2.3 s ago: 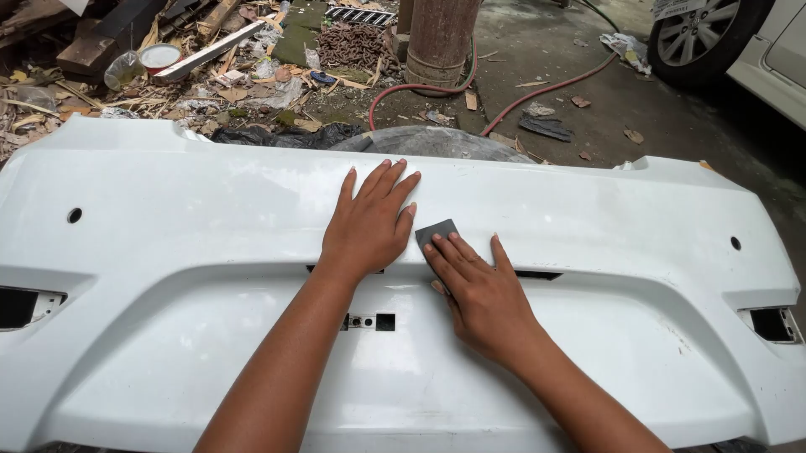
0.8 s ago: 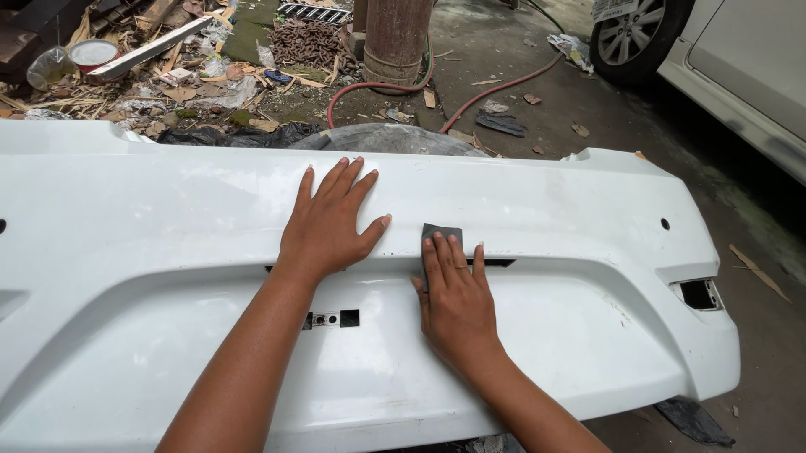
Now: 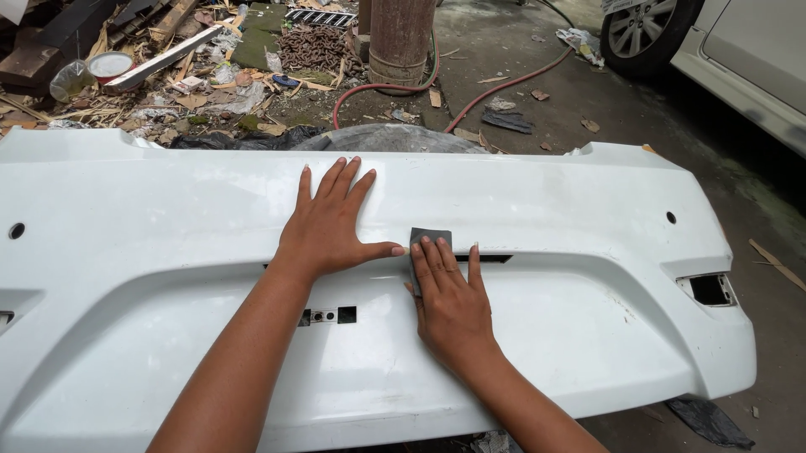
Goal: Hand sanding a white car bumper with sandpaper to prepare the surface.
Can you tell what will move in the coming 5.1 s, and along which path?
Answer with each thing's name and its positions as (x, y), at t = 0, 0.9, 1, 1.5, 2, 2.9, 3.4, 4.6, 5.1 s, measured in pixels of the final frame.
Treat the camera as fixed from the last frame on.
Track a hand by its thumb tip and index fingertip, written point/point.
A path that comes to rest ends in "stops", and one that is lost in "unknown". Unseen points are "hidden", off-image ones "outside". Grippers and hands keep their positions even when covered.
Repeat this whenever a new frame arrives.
dark gray sandpaper: (431, 244) (444, 236) (458, 230) (433, 244) (443, 242) (469, 237) (463, 235) (315, 312) (306, 307)
left hand: (407, 251)/(375, 177) (399, 246)/(405, 227) (395, 253)/(409, 241) (383, 273)/(407, 247) (378, 280)/(409, 249) (388, 285)/(418, 252) (395, 290)/(424, 253) (240, 305)/(234, 286) (275, 320)/(290, 315)
right hand: (411, 283)/(413, 247) (431, 265)/(434, 232) (442, 259)/(448, 229) (416, 281)/(415, 244) (434, 273)/(433, 238) (448, 269)/(457, 237) (451, 265)/(453, 236) (327, 311)/(329, 299) (325, 310)/(336, 286)

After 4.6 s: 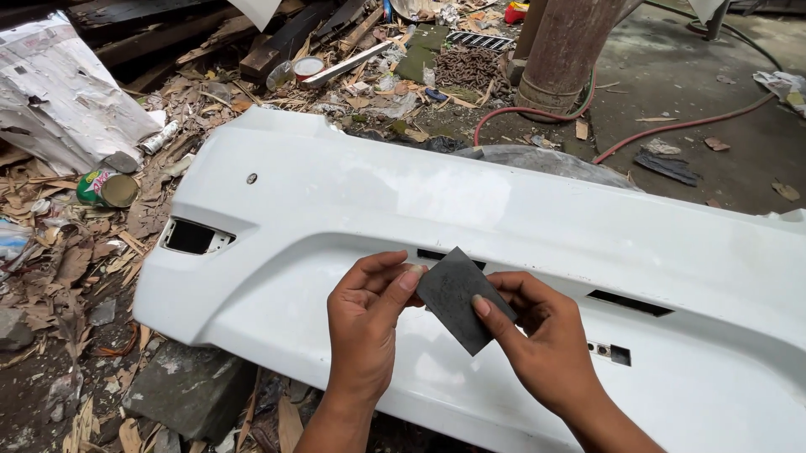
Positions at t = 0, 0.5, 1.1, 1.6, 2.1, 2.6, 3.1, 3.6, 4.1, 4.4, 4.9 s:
dark gray sandpaper: (463, 299) (463, 292) (449, 291) (445, 292) (447, 296) (453, 295) (473, 286) (481, 312) (508, 326) (490, 302) (454, 295)
left hand: (412, 274)/(407, 257) (439, 294)/(447, 294) (444, 295)/(439, 305) (436, 297)/(437, 280) (430, 291)/(437, 275) (442, 288)/(436, 248) (463, 278)/(452, 246) (438, 287)/(449, 251) (444, 298)/(463, 287) (449, 316)/(414, 271) (417, 282)/(423, 286)
right hand: (477, 302)/(476, 292) (480, 300)/(490, 282) (434, 328)/(464, 269) (444, 326)/(459, 270) (448, 325)/(461, 276) (431, 333)/(457, 274) (476, 304)/(484, 277) (525, 297)/(542, 258) (500, 319)/(508, 314) (531, 286)/(539, 284) (493, 299)/(497, 313)

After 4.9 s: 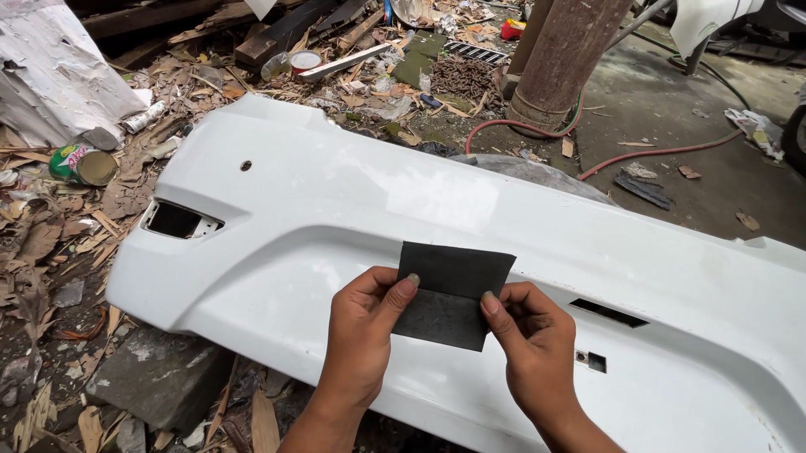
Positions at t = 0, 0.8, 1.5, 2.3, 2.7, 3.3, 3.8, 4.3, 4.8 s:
dark gray sandpaper: (450, 294) (466, 310) (482, 301) (471, 292) (486, 314) (489, 185) (488, 185) (497, 192) (492, 192)
left hand: (415, 279)/(419, 284) (433, 289)/(416, 259) (465, 290)/(467, 301) (470, 284)/(463, 287) (463, 282)/(452, 283) (430, 207)/(420, 182) (429, 209)/(420, 182) stops
right hand: (487, 301)/(490, 315) (483, 318)/(472, 323) (479, 309)/(472, 314) (466, 306)/(482, 281) (478, 310)/(485, 313) (471, 180)/(481, 168) (476, 192)/(486, 173) (489, 198)/(499, 178) (475, 188)/(496, 174)

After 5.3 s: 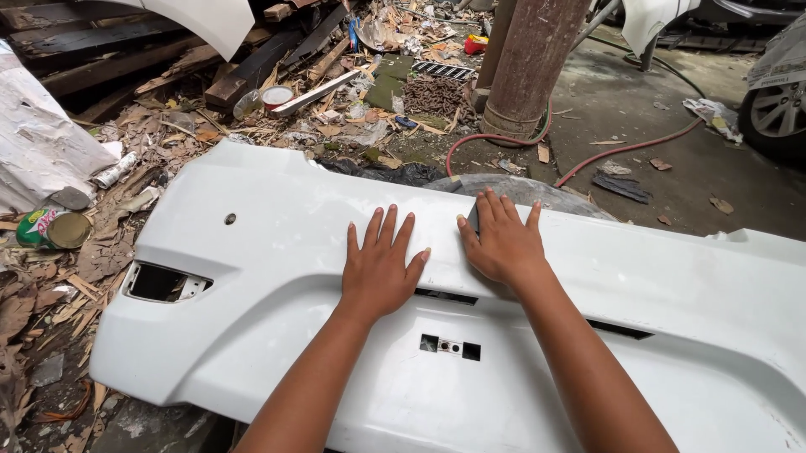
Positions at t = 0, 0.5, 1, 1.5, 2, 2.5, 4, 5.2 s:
dark gray sandpaper: (479, 219) (447, 212) (436, 216) (505, 225) (481, 223) (489, 222) (500, 220) (491, 214)
right hand: (462, 217)/(479, 200) (437, 219)/(441, 195) (430, 228)/(428, 203) (506, 224)/(513, 203) (462, 228)/(485, 203) (464, 228)/(496, 201) (496, 227)/(499, 206) (481, 220)/(496, 200)

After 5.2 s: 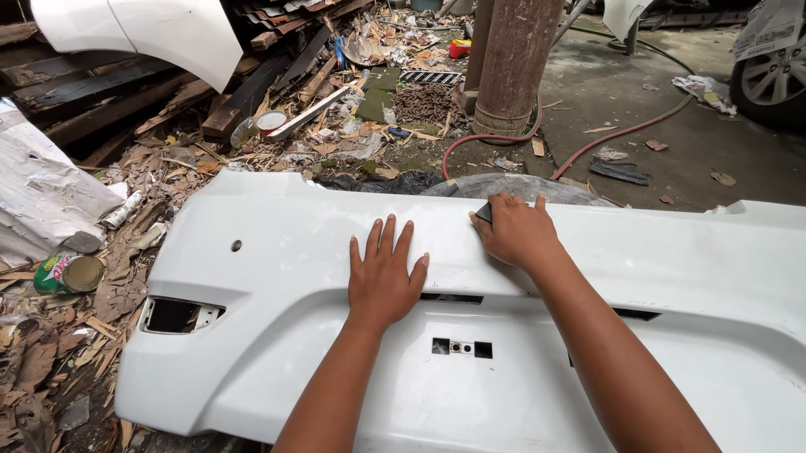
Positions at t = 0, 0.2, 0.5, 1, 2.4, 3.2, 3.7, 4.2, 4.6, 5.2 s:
dark gray sandpaper: (487, 213) (485, 209) (487, 211) (497, 202) (492, 217) (489, 211) (489, 214) (510, 220) (503, 228) (487, 205)
right hand: (478, 220)/(491, 199) (475, 211)/(489, 193) (474, 211)/(488, 193) (487, 204)/(495, 180) (484, 227)/(482, 204) (476, 213)/(482, 196) (478, 219)/(482, 200) (488, 232)/(488, 213) (481, 244)/(486, 215) (478, 206)/(485, 190)

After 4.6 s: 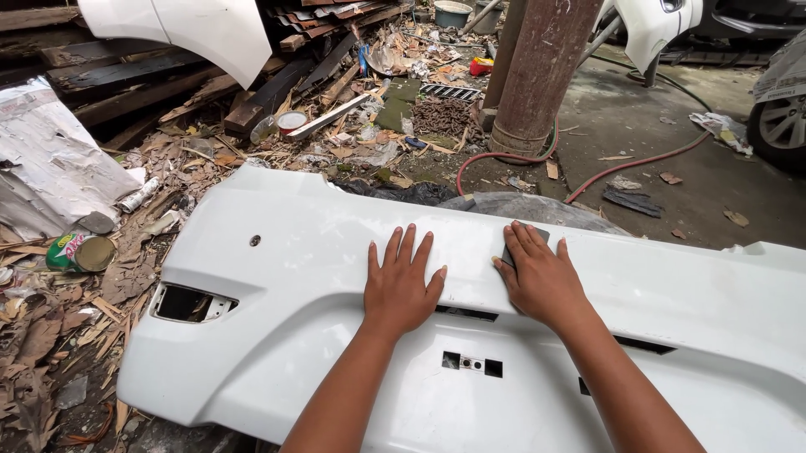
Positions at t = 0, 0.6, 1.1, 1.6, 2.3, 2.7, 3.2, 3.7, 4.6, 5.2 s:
dark gray sandpaper: (521, 245) (506, 222) (514, 247) (513, 238) (505, 229) (474, 232) (464, 219) (494, 225) (551, 236) (543, 240)
right hand: (498, 260)/(505, 231) (497, 222)/(504, 207) (495, 256)/(499, 232) (495, 247)/(502, 226) (490, 231)/(501, 214) (459, 239)/(467, 218) (453, 222)/(454, 206) (480, 235)/(477, 216) (538, 238)/(542, 222) (530, 244)/(535, 228)

